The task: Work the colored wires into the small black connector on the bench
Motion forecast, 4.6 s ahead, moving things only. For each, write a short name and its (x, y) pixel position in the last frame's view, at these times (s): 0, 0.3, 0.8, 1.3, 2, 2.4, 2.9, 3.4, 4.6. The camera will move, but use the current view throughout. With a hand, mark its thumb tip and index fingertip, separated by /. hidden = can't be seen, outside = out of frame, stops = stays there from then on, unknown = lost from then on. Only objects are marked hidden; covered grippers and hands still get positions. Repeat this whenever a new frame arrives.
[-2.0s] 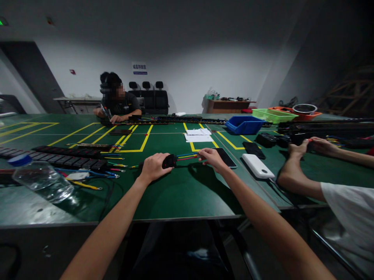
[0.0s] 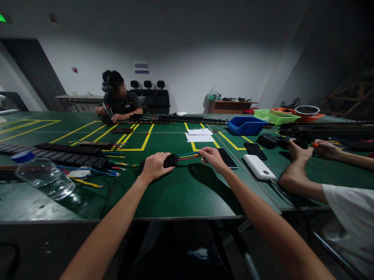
right hand: (198, 152)/(200, 153) (197, 154)/(199, 154) (196, 154)/(199, 153) (198, 154)/(198, 148) (193, 158)/(198, 164) (192, 157)/(197, 164) (199, 152)/(200, 155) (196, 153)/(201, 158) (197, 152)/(203, 159)

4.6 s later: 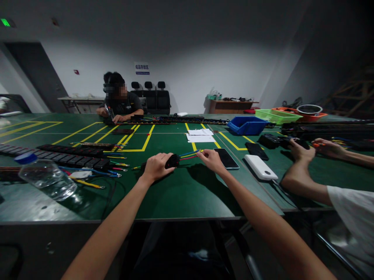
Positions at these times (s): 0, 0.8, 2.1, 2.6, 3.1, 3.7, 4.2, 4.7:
right hand: (198, 152)/(204, 160) (197, 152)/(200, 156) (199, 151)/(201, 155) (201, 149)/(200, 152) (200, 151)/(201, 155) stops

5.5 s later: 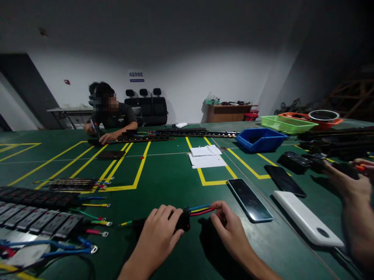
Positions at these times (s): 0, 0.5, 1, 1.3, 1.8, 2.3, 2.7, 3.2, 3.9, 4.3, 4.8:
black connector with colored wires: (182, 219) (178, 222) (178, 221) (176, 223) (180, 225) (179, 221) (182, 225) (182, 225) (170, 202) stops
left hand: (178, 230)/(183, 214) (179, 231)/(183, 213) (183, 225)/(181, 215) (183, 228)/(181, 218) (181, 229)/(181, 218) (179, 230)/(181, 220) (192, 239)/(183, 223) (193, 242)/(184, 221) (178, 213)/(171, 200) (177, 210)/(169, 197) (178, 209)/(169, 196)
right hand: (211, 213)/(210, 210) (218, 200)/(217, 197) (200, 231)/(196, 228) (207, 215)/(203, 211) (206, 229)/(199, 227) unknown

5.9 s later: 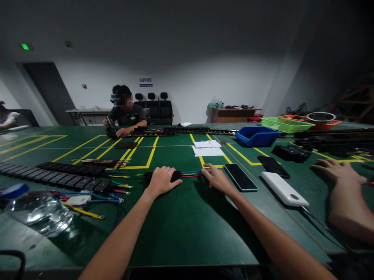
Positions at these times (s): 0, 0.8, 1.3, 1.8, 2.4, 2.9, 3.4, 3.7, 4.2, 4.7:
right hand: (203, 170)/(202, 167) (206, 164)/(201, 163) (203, 167)/(200, 166) (206, 164)/(203, 166) (206, 165)/(203, 166) (206, 178)/(199, 164) (206, 179)/(199, 169) (208, 179)/(201, 172) (206, 177)/(201, 174) (205, 177)/(202, 175)

